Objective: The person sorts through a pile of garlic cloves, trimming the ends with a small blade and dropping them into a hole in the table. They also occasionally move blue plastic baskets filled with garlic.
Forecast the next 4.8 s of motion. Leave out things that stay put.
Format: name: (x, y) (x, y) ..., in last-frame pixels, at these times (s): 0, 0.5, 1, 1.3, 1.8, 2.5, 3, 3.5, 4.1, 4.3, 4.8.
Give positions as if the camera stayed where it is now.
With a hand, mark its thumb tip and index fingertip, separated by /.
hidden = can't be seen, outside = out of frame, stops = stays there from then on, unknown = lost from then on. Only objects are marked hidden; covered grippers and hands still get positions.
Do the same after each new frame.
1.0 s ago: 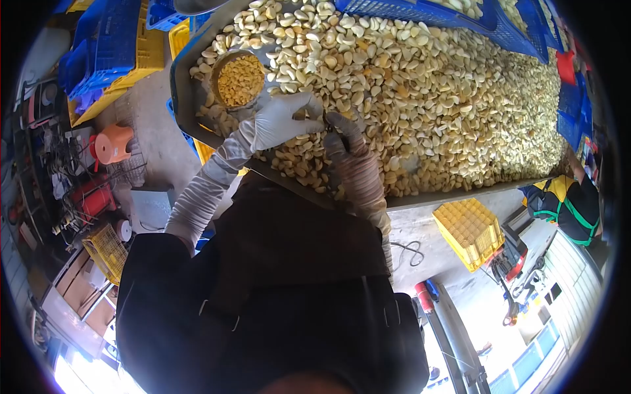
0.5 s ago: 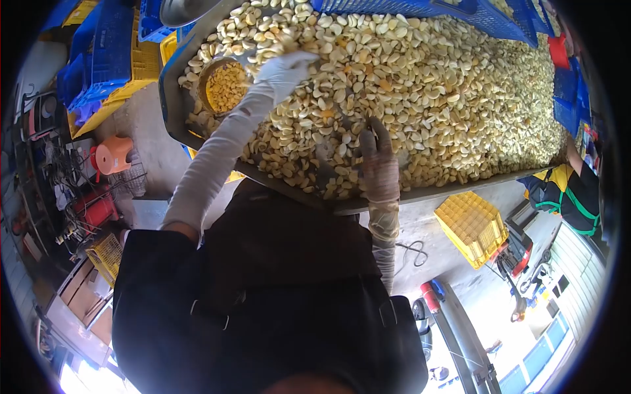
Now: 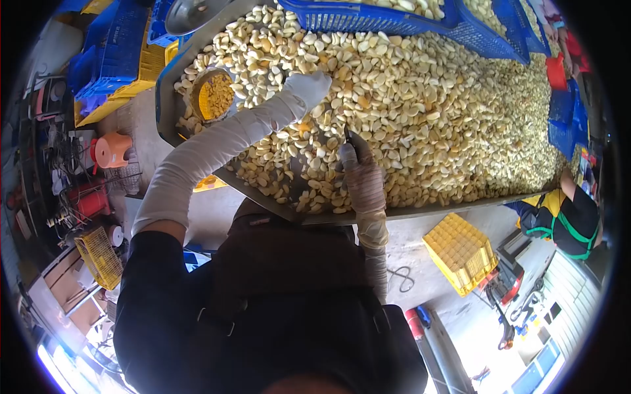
small black trimming knife: (348, 136) (355, 135) (383, 134) (384, 124) (369, 136) (365, 140) (402, 131) (403, 123) (412, 139) (443, 121) (370, 128)
handful of peeled garlic cloves: hidden (333, 125) (341, 122) (345, 126) (351, 133) (350, 128) (359, 119) (389, 108) hidden hidden hidden
left hand: (318, 90)/(321, 83) (341, 122)/(337, 119) (345, 112)/(346, 103) (333, 88)/(331, 76) (363, 139)/(357, 123) (358, 140)/(353, 125) (356, 124)/(358, 109) (391, 120)/(392, 103) outside outside (350, 121)/(362, 98)
right hand: (341, 152)/(347, 134) (352, 153)/(361, 121) (376, 147)/(378, 129) (382, 139)/(381, 122) (370, 156)/(365, 128) (364, 162)/(354, 143) (405, 116)/(383, 108) (403, 135)/(397, 106) (420, 113)/(403, 106) (439, 119)/(441, 106) (355, 140)/(367, 118)

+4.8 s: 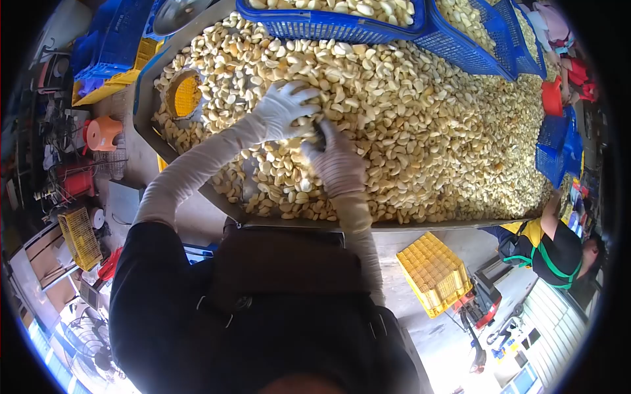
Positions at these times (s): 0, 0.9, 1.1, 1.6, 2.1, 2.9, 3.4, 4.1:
small black trimming knife: (319, 136) (362, 195) (344, 174) (310, 183) (298, 203) (334, 205) (376, 187) (359, 165)
handful of peeled garlic cloves: hidden (362, 134) (334, 158) (294, 178) (280, 191) (321, 199) (342, 179) (343, 151)
left hand: (304, 129)/(318, 106) (364, 146)/(361, 136) (338, 176)/(349, 150) (297, 190)/(301, 162) (292, 213)/(290, 188) (326, 201)/(325, 189) (346, 188)/(349, 176) (341, 154)/(347, 151)
right hand: (302, 147)/(318, 126) (347, 197)/(360, 181) (340, 188)/(349, 164) (308, 197)/(310, 170) (298, 216)/(294, 187) (329, 214)/(326, 195) (369, 196)/(376, 174) (354, 182)/(359, 154)

